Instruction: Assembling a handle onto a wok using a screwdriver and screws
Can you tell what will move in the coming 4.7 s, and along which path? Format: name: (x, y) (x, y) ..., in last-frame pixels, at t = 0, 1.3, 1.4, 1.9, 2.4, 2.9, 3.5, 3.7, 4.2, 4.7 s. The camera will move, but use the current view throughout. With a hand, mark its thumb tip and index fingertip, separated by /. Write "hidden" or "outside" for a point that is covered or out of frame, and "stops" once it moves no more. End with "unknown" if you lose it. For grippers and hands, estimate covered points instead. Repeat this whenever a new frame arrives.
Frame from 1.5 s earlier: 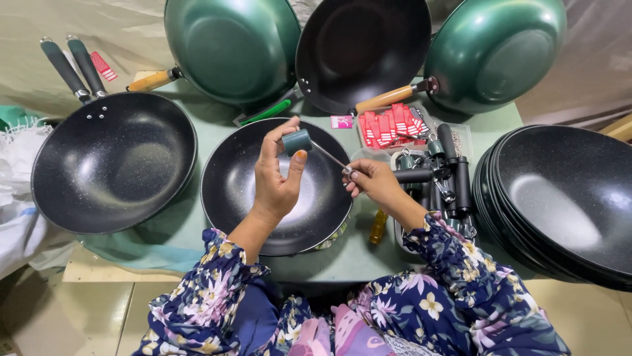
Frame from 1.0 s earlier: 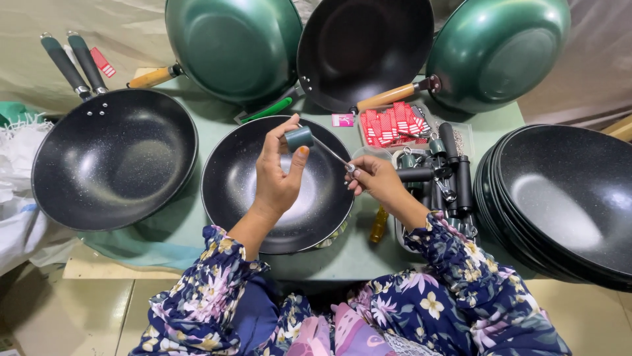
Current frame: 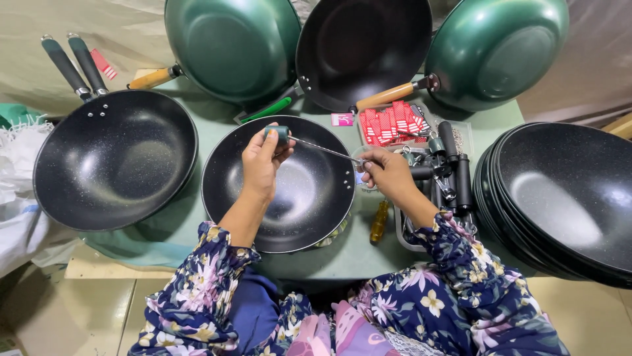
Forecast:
dark green handle end cap: (276, 134) (337, 169) (337, 171) (336, 178) (343, 156) (309, 158) (332, 139) (356, 137) (438, 158) (491, 156)
long metal screw rod with hanging loop: (328, 150) (313, 156) (313, 157) (320, 162) (322, 151) (346, 153) (370, 145) (384, 145) (417, 142) (451, 153)
left hand: (273, 132)/(276, 124) (295, 146)/(298, 140) (294, 146)/(291, 135) (306, 151)/(299, 137) (295, 158)/(284, 142) (309, 166)/(303, 160) (333, 169)/(318, 137) (355, 171)/(344, 128) (408, 162)/(402, 120) (404, 179)/(400, 139)
right hand: (367, 164)/(357, 158) (353, 174)/(346, 168) (352, 177)/(345, 172) (345, 186)/(336, 185) (366, 161)/(361, 152) (376, 149)/(370, 140) (404, 144)/(396, 136) (415, 147)/(405, 140) (454, 156)/(442, 152) (497, 154)/(512, 147)

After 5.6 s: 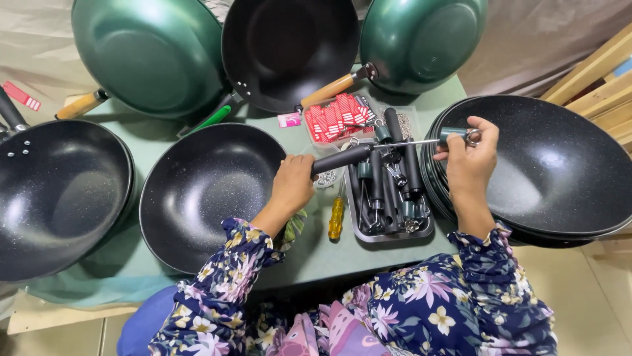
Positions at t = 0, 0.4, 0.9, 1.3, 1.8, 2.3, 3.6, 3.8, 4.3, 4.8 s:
dark green handle end cap: (452, 137) (396, 149) (374, 161) (373, 162) (372, 166) stops
long metal screw rod with hanging loop: (420, 142) (381, 152) (389, 159) (388, 158) (388, 163) (386, 166) stops
black tubular wok handle: (341, 159) (339, 161) (334, 168) (334, 169) stops
right hand: (455, 136)/(471, 120) (399, 147)/(408, 133) (376, 157)/(382, 149) (373, 161)/(377, 148) (369, 170)/(375, 154) (369, 168)/(370, 155) (369, 181)/(372, 160) (370, 173)/(370, 159) stops

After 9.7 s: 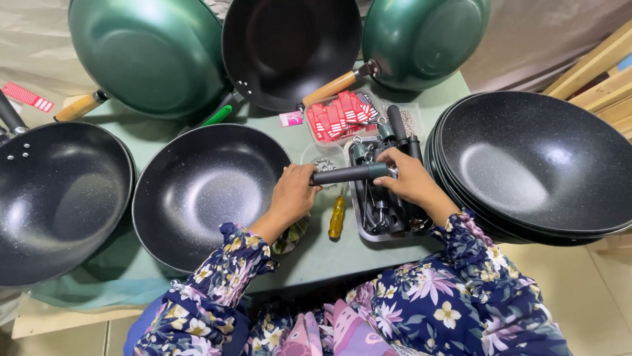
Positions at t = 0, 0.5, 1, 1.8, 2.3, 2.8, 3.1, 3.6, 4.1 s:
right hand: (375, 183)/(378, 161) (376, 180)/(380, 161) (377, 178)/(381, 160) (375, 174)/(382, 154) (375, 169)/(379, 157) (376, 171)/(383, 155) (380, 169)/(383, 163) stops

